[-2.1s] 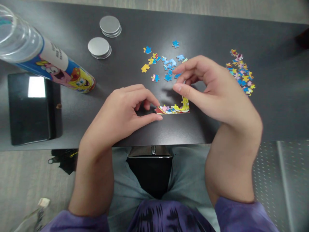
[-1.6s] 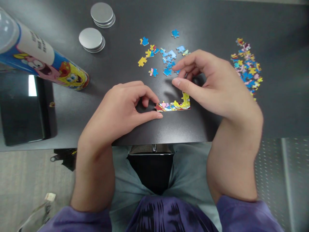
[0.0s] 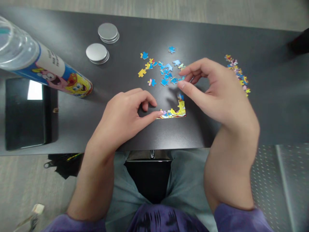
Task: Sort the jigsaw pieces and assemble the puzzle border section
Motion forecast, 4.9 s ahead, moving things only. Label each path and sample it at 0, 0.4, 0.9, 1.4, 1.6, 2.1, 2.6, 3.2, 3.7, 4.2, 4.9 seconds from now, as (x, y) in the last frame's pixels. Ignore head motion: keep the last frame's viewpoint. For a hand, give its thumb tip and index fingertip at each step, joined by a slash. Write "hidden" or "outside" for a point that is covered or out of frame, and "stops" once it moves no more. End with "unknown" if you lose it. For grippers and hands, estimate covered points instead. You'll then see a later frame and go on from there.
yellow jigsaw piece: (142, 73) (142, 73) (142, 73) (142, 73) (142, 73) (142, 73) (142, 73) (137, 87) (134, 90) (139, 97) (139, 95)
left hand: (158, 112)/(155, 109) (154, 104)/(153, 105) (159, 104)/(158, 86) (156, 102)/(153, 84) (156, 104)/(153, 84) (155, 104)/(155, 86) (153, 101)/(156, 84) (148, 95)/(142, 70) (134, 89)/(133, 91) (133, 96)/(138, 92) (138, 98)/(137, 93)
right hand: (179, 82)/(177, 81) (194, 86)/(191, 80) (206, 78)/(207, 76) (187, 86)/(179, 79) (188, 87)/(181, 77) (196, 86)/(194, 78) (188, 87)/(184, 78) (188, 83)/(185, 79) (189, 84)/(184, 81) (187, 86)/(183, 82) (186, 88)/(182, 83)

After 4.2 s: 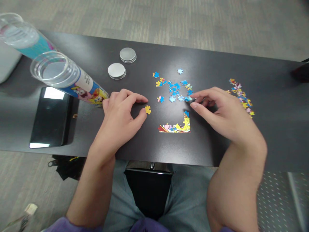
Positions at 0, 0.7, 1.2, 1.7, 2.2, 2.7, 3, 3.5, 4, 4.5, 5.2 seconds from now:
L-shaped assembled puzzle border: (177, 128) (177, 128) (177, 128) (177, 128) (177, 129) (173, 133) (170, 135) stops
blue jigsaw piece: hidden hidden hidden hidden hidden hidden hidden (190, 99) (191, 102) (193, 104) hidden
left hand: (142, 108)/(146, 105) (146, 110)/(146, 106) (146, 108)/(147, 105) (151, 109)/(146, 97) (160, 127)/(161, 103) (157, 130)/(160, 109) (155, 130)/(158, 110) (154, 118)/(155, 106) (157, 119)/(155, 107) (157, 118)/(155, 107) (155, 116)/(155, 107)
right hand: (192, 105)/(189, 99) (191, 106)/(188, 100) (191, 106)/(188, 101) (189, 110)/(187, 100) (192, 106)/(187, 95) (192, 105)/(186, 97) (193, 103)/(186, 95) (194, 102)/(189, 99) (190, 105)/(193, 105) (189, 110)/(196, 105) (200, 106)/(183, 106)

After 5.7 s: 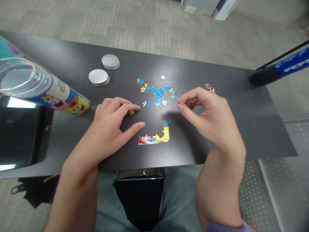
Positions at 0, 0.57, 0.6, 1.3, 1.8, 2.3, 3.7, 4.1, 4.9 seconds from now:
blue jigsaw piece: (181, 104) (166, 114) (165, 114) (164, 119) (165, 120) stops
blue jigsaw piece: hidden hidden hidden hidden hidden hidden (173, 105) (173, 106) (165, 115)
right hand: (175, 107)/(178, 107) (164, 113)/(166, 113) (164, 114)/(166, 114) (164, 122)/(164, 115) (165, 120)/(167, 120) (164, 119)/(166, 116) (177, 105)/(169, 99) (174, 110)/(170, 107) (161, 114)/(168, 112)

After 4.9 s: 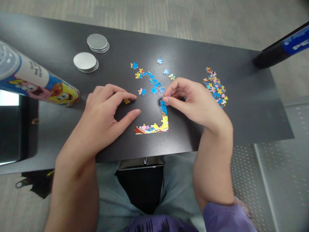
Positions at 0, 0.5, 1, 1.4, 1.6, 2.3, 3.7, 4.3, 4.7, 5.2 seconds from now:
blue jigsaw piece: (162, 90) (162, 90) (162, 90) (162, 90) (162, 90) (162, 90) (164, 91) (168, 90) stops
left hand: (134, 108)/(136, 101) (134, 108)/(136, 101) (134, 109)/(135, 100) (134, 110)/(136, 101) (134, 110)/(136, 100) (140, 115)/(138, 101) (124, 98)/(129, 97) (120, 97)/(129, 97) (124, 99)/(130, 102) (129, 104)/(135, 104)
right hand: (159, 101)/(167, 99) (159, 99)/(163, 100) (162, 102)/(166, 97) (162, 103)/(165, 99) (163, 103)/(164, 102) (164, 105)/(165, 99) (165, 95)/(161, 95) (170, 92)/(166, 91) (181, 89)/(179, 82) (197, 88)/(195, 84)

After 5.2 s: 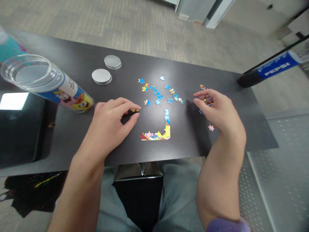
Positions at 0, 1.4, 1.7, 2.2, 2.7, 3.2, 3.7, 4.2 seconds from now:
yellow jigsaw piece: (135, 110) (140, 102) stops
yellow, red and blue jigsaw piece: (147, 85) (147, 85) (147, 85) (147, 85) (149, 90) (148, 89) (135, 114) (137, 114)
left hand: (136, 113)/(141, 113) (143, 133)/(145, 114) (145, 133)/(147, 117) (140, 126)/(144, 112) (140, 124)/(143, 111) (139, 121)/(141, 110) (135, 120)/(137, 109) (134, 115)/(137, 113)
right hand: (194, 101)/(191, 98) (178, 85)/(176, 81) (180, 96)/(182, 95) (155, 90)/(149, 83) (152, 92)/(152, 89) (150, 92)/(151, 90) (140, 100)/(141, 99) (150, 91)/(146, 87)

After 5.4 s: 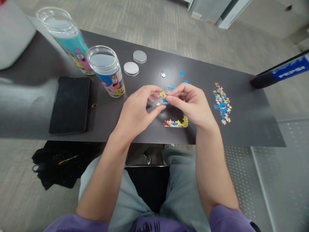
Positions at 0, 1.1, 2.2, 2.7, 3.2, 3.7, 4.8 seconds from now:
yellow jigsaw piece: (162, 94) (162, 94) (162, 94) (162, 94) (161, 101) (162, 104) (158, 108)
yellow, red and blue jigsaw piece: (158, 104) (155, 107) (156, 107) (154, 113) (153, 116) (153, 116) hidden
yellow and blue jigsaw piece: (164, 95) (158, 106) (159, 106) (156, 114) stops
left hand: (162, 108)/(163, 95) (156, 109)/(155, 107) (153, 106)/(154, 105) (157, 113)/(154, 109) (157, 112)/(154, 108) (153, 110)/(154, 107) (157, 114)/(153, 114)
right hand: (160, 100)/(170, 99) (160, 106)/(158, 106) (157, 108)/(160, 109) (164, 99)/(157, 91) (165, 102)/(162, 103) (163, 105)/(164, 104) (157, 105)/(159, 104)

